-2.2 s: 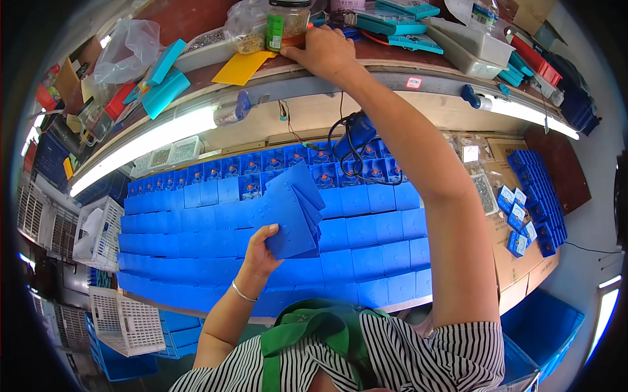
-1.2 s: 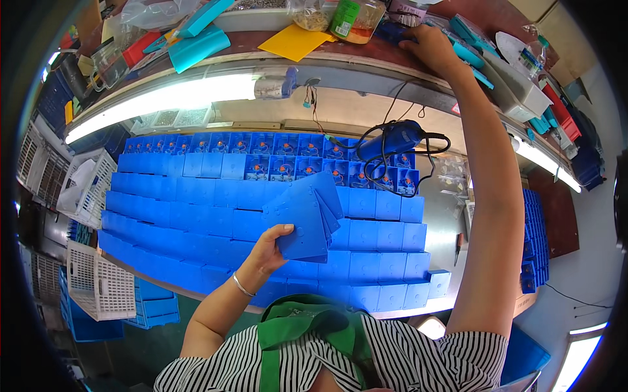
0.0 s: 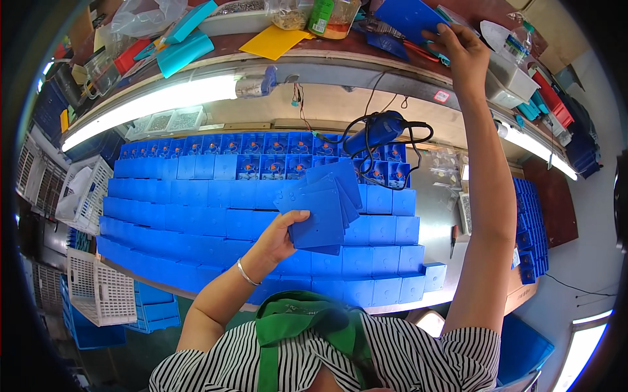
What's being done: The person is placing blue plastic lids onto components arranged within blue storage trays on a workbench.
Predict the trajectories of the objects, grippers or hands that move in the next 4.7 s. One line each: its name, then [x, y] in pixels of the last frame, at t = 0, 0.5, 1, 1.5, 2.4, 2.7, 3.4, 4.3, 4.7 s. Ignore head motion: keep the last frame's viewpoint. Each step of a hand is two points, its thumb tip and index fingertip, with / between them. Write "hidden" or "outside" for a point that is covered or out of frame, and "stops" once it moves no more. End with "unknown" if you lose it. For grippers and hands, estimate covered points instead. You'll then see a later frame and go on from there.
stack of blue plastic lids: [320, 208] [314, 196] [320, 202] [315, 206] [308, 211] [306, 213] [334, 219] [337, 289] [350, 301]
blue plastic lid: [412, 18] [340, 158] hidden hidden hidden hidden hidden hidden hidden
blue plastic lid: [387, 44] [387, 44] [385, 44] [382, 33] [367, 40] [363, 62] [377, 194] hidden hidden
left hand: [304, 213]/[317, 208] [307, 180]/[319, 167] [303, 204]/[313, 193] [299, 208]/[309, 196] unknown
right hand: [438, 29]/[435, 28] [375, 179]/[377, 175] [398, 62]/[399, 45] [392, 30]/[397, 22] [388, 68]/[386, 52] [397, 96]/[386, 79] [374, 230]/[380, 194] [345, 294]/[345, 268] [359, 295]/[360, 276]

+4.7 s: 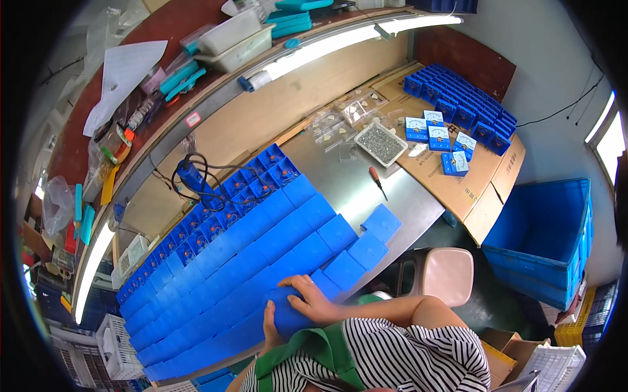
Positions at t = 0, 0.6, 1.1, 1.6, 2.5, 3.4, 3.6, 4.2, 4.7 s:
stack of blue plastic lids: [289, 309] [346, 270] [319, 280] [261, 283] [217, 296] [199, 304] stops
blue plastic lid: hidden hidden hidden hidden hidden [175, 280] [182, 249] [194, 251] [183, 254]
left hand: [271, 301]/[286, 290] [340, 273]/[343, 266] [309, 282]/[314, 271] [251, 286]/[260, 276] [207, 301]/[214, 292] [189, 307]/[197, 298] [192, 308]/[200, 301] unknown
right hand: [290, 300]/[281, 284] [348, 257]/[338, 239] [349, 285]/[316, 273] [289, 284]/[260, 272] [234, 303]/[219, 278] [192, 287]/[173, 273] [196, 256]/[181, 244] [206, 257]/[193, 245] [191, 281]/[175, 271]

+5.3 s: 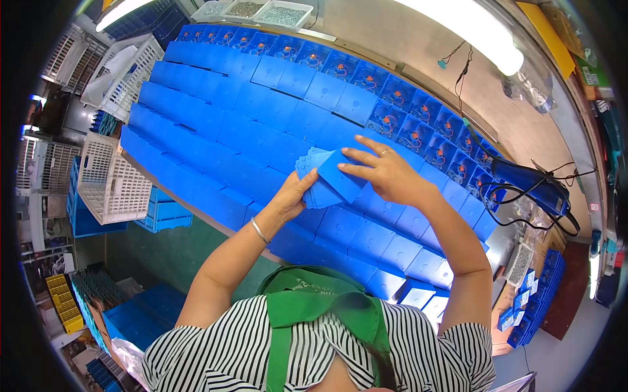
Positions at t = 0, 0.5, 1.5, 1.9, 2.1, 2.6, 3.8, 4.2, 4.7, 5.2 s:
stack of blue plastic lids: [320, 180] [321, 173] [319, 181] [319, 182] [327, 180] [352, 193] [355, 196] [375, 208] [382, 218] [376, 217]
blue plastic lid: [343, 174] [362, 152] [384, 119] stops
blue plastic lid: hidden hidden hidden hidden hidden [365, 192] [406, 132] [415, 136] stops
blue plastic lid: hidden hidden hidden hidden hidden hidden hidden [387, 205] [440, 144] [430, 147]
left hand: [319, 171]/[325, 163] [320, 169]/[319, 160] [311, 178]/[311, 169] [309, 176]/[315, 167] [317, 176]/[320, 164] [347, 190]/[344, 178] [345, 197]/[344, 184] [369, 207]/[364, 194] [378, 221]/[368, 207] [371, 220]/[363, 208]
right hand: [372, 184]/[341, 165] [360, 179]/[362, 143] [389, 142]/[390, 115] [386, 143]/[388, 117] [379, 135]/[386, 109] [381, 217]/[368, 183] [414, 151]/[415, 127] [401, 227]/[389, 201] [437, 166]/[446, 139] [431, 168]/[436, 141]

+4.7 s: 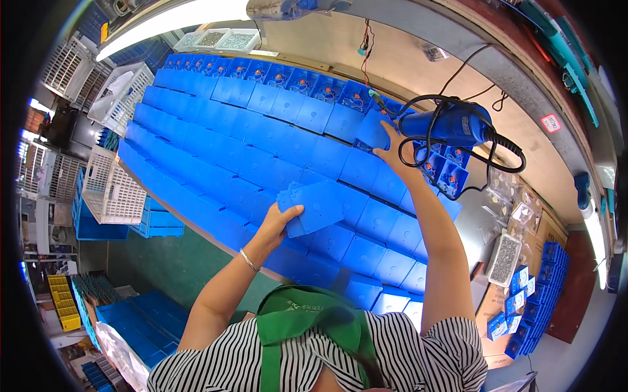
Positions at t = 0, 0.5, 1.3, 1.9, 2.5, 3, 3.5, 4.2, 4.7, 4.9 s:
stack of blue plastic lids: [312, 206] [308, 207] [318, 201] [333, 206] [334, 211] [344, 211] [353, 227] [359, 231] [373, 228] [383, 231]
blue plastic lid: hidden hidden [327, 198] [404, 152] stops
blue plastic lid: hidden hidden hidden hidden hidden [358, 206] [436, 180] [432, 167] stops
left hand: [302, 207]/[301, 197] [297, 206]/[298, 199] [309, 195]/[315, 189] [325, 209]/[323, 198] [325, 213]/[323, 202] [336, 212]/[333, 199] [356, 226]/[350, 214] [361, 230]/[354, 218] [373, 228]/[366, 213] [382, 228]/[374, 215]
right hand: [375, 153]/[382, 125] [377, 160]/[377, 130] [347, 221]/[325, 189] [402, 167]/[408, 140] [402, 173]/[405, 147] [392, 169]/[396, 142] [425, 195]/[431, 166] [418, 180]/[423, 156] [430, 184]/[431, 164] [400, 254]/[392, 228]

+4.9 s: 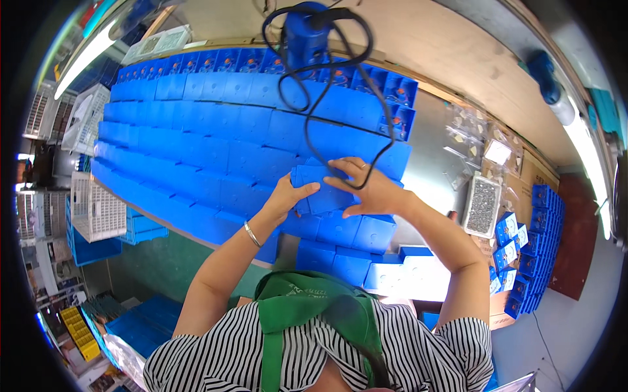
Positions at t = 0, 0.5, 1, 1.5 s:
stack of blue plastic lids: [322, 188] [320, 196] [323, 194] [349, 189]
blue plastic lid: [330, 187] [400, 118] [393, 120] [375, 185]
left hand: [318, 185]/[314, 172] [320, 191]/[318, 184] [324, 190]/[319, 184] [352, 176]/[347, 169]
right hand: [346, 211]/[328, 183] [401, 135]/[406, 110] [398, 140]/[398, 114] [399, 194]/[378, 173]

